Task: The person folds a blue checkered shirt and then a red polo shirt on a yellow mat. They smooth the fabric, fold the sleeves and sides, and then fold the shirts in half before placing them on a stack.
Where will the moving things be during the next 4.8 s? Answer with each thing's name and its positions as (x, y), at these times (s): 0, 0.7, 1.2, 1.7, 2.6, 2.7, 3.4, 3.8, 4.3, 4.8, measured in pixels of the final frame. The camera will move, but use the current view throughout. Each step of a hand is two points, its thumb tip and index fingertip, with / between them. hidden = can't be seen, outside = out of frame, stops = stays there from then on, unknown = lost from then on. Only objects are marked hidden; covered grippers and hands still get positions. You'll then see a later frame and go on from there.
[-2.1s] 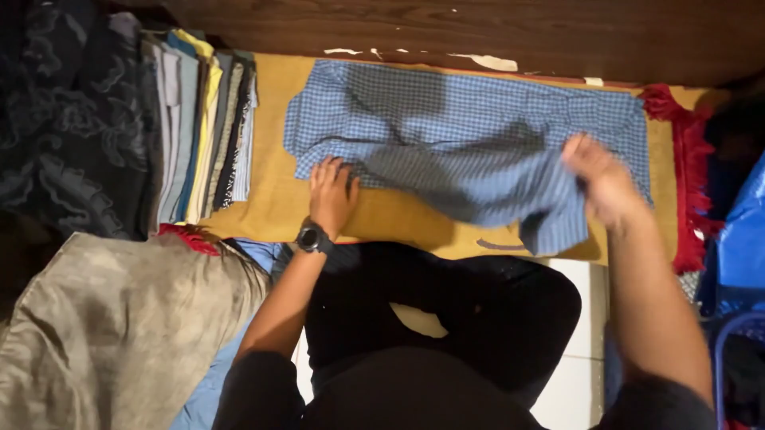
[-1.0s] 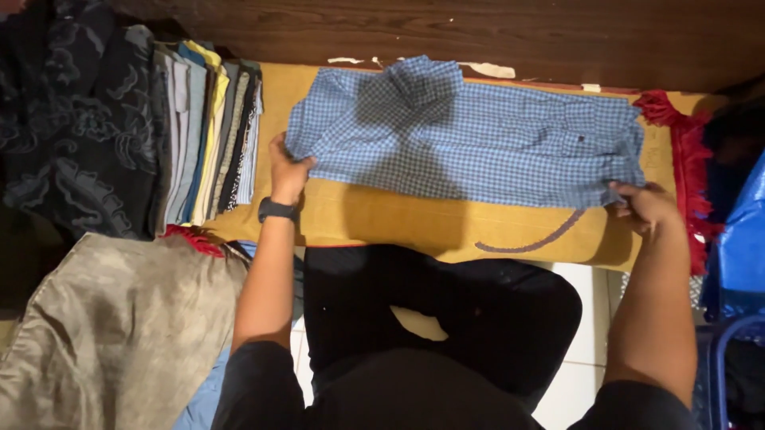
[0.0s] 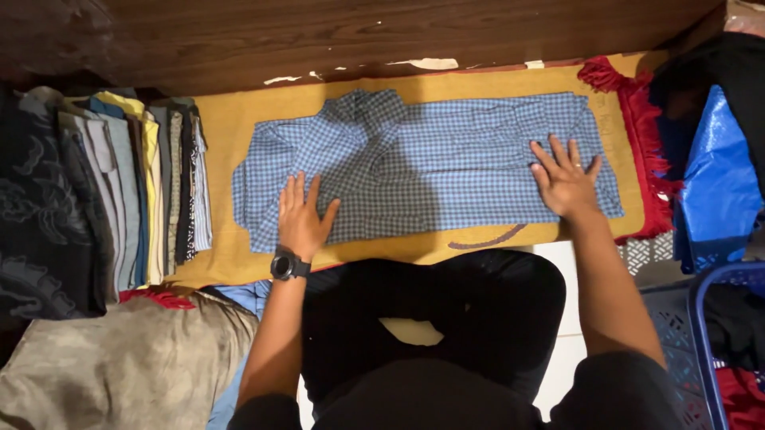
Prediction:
blue checkered shirt: (424, 167) (411, 173) (392, 171) (406, 171) (426, 171) (425, 171) (415, 174) (402, 169) stops
left hand: (338, 202)/(317, 177) (334, 203)/(318, 188) (337, 204)/(324, 187) (335, 205)/(323, 188) (328, 204)/(324, 192) (330, 206)/(324, 195) (521, 196)/(527, 176) (537, 194)/(544, 174) (519, 191)/(540, 181) (524, 193)/(539, 188)
right hand: (535, 164)/(531, 143) (387, 99)/(386, 83) unknown

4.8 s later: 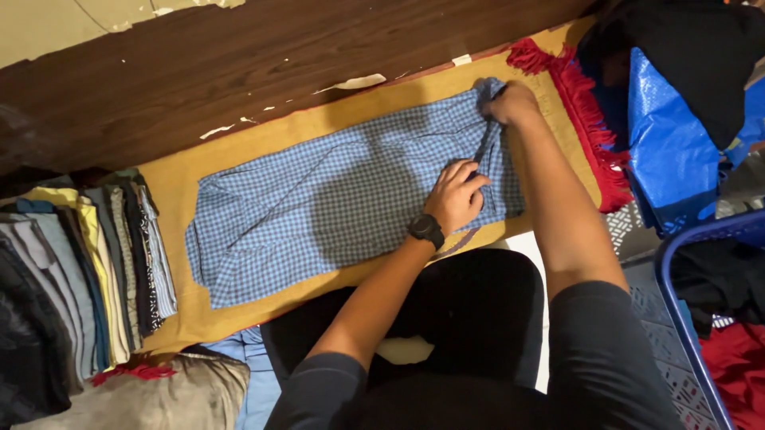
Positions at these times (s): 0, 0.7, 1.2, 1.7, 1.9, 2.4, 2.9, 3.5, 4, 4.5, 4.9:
blue checkered shirt: (353, 191) (354, 193) (350, 190) (341, 196) (336, 196) (306, 207) (277, 221) (328, 206) (332, 199) (325, 206) (310, 199)
left hand: (475, 191)/(488, 183) (495, 187)/(487, 178) (478, 162)/(473, 158) (453, 145)/(429, 138) (444, 139)/(433, 135) (278, 183)/(276, 174) (218, 227)/(215, 225) (276, 219)/(254, 202) (303, 185)/(279, 160) (311, 237)/(282, 213) (312, 220)/(310, 217)
right hand: (481, 110)/(501, 99) (488, 116)/(507, 100) (466, 113)/(483, 122) (486, 120)/(461, 131) (479, 136)/(467, 139) (383, 180)/(400, 169) (326, 207)/(352, 184) (381, 194)/(407, 165) (352, 179)/(365, 150) (379, 186)/(401, 155) (336, 190)/(334, 169)

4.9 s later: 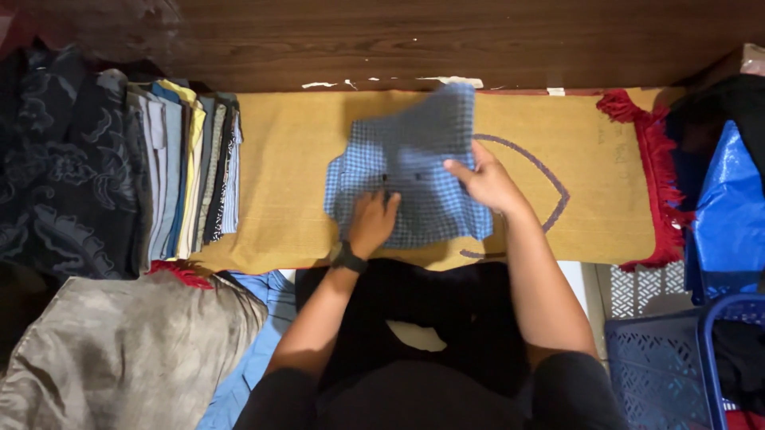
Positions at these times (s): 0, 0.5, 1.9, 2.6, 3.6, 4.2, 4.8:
blue checkered shirt: (409, 171) (429, 153) (325, 225) outside (65, 213) stops
red polo shirt: (744, 418) (744, 418) (744, 418) (744, 418) (744, 418) (744, 418) outside
left hand: (396, 192)/(389, 191) (348, 136)/(381, 139) (329, 201)/(321, 181) (21, 142)/outside (406, 193)/(382, 160) (445, 206)/(415, 172) outside
right hand: (440, 168)/(442, 150) (423, 229)/(412, 226) (401, 203)/(400, 172) (110, 164)/(135, 129) (503, 181)/(523, 160) (518, 193)/(539, 162) outside

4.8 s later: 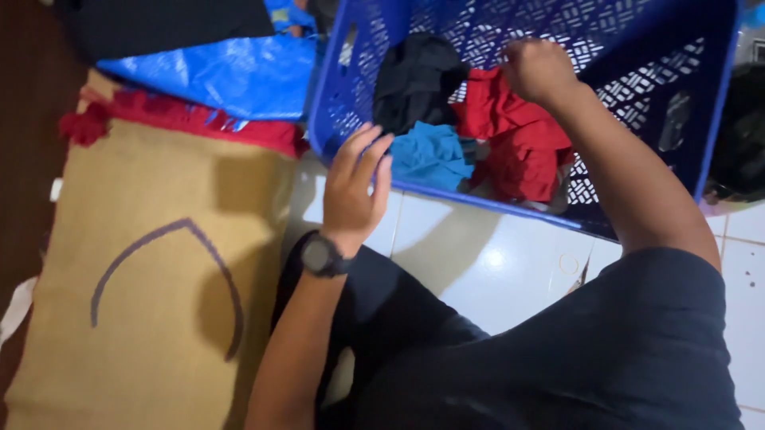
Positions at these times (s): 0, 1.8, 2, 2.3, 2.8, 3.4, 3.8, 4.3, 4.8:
red polo shirt: (514, 131) outside outside outside outside (161, 415) outside outside outside
left hand: (384, 157)/(389, 137) outside outside unknown
right hand: (498, 65)/(502, 56) outside outside outside (77, 315)/(74, 305) (132, 295)/(118, 288) (77, 403)/(115, 400) outside outside

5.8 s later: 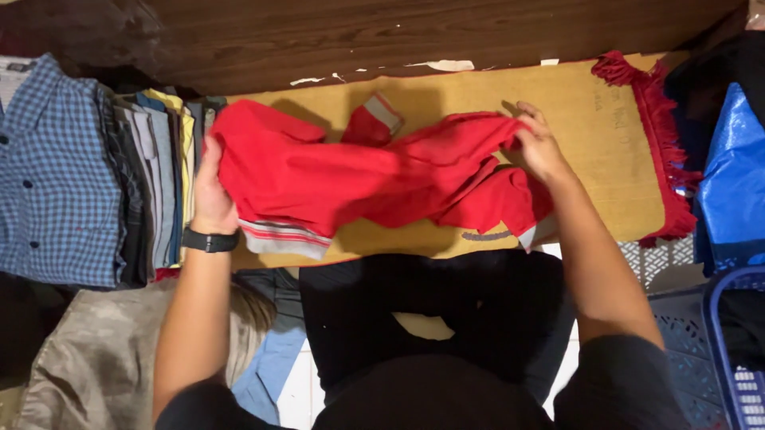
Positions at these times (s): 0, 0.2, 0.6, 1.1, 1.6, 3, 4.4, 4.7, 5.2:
red polo shirt: (365, 177) (362, 182) (396, 272) (412, 212) (417, 196) (427, 213) (449, 206) (455, 203) (460, 212)
left hand: (215, 134)/(247, 124) (251, 135)/(269, 130) (356, 219)/(346, 212) (222, 134)/(243, 121) (286, 111)/(280, 116) (243, 230)/(240, 231) (324, 124)/(310, 128) (353, 139)/(342, 120) (368, 154)/(346, 146)
right hand: (504, 135)/(500, 127) (468, 152)/(482, 130) (464, 240)/(458, 230) (621, 120)/(636, 111) (560, 102)/(611, 82) (599, 191)/(612, 186) (605, 118)/(623, 98) (539, 141)/(563, 121) (509, 154)/(526, 132)

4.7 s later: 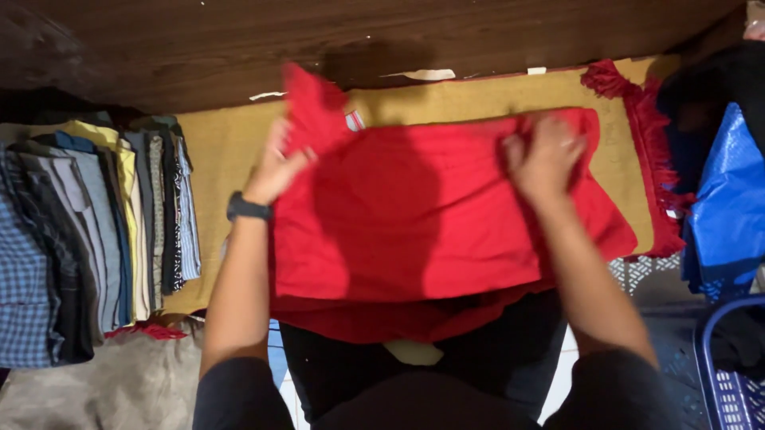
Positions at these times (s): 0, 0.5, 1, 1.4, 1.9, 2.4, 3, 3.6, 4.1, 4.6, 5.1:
red polo shirt: (430, 215) (437, 222) (440, 229) (440, 223) (438, 222) (422, 203) (426, 194) (423, 192) (429, 185) (436, 203) (437, 218)
left hand: (318, 152)/(305, 130) (337, 163)/(313, 155) (386, 218)/(394, 193) (324, 198)/(322, 182) (275, 155)/(261, 143) (235, 107)/(232, 90) (250, 105)/(250, 108) (265, 110)/(262, 108) (260, 117)/(236, 100) (270, 275)/(240, 285) (216, 281)/(210, 281)
right hand: (516, 145)/(541, 123) (485, 160)/(503, 136) (486, 157)/(504, 133) (486, 156)/(503, 133) (490, 156)/(506, 131) (564, 106)/(583, 96) (584, 88)/(602, 79) (550, 84)/(556, 67) (568, 96)/(599, 72) (601, 213)/(616, 217) (636, 235)/(657, 239)

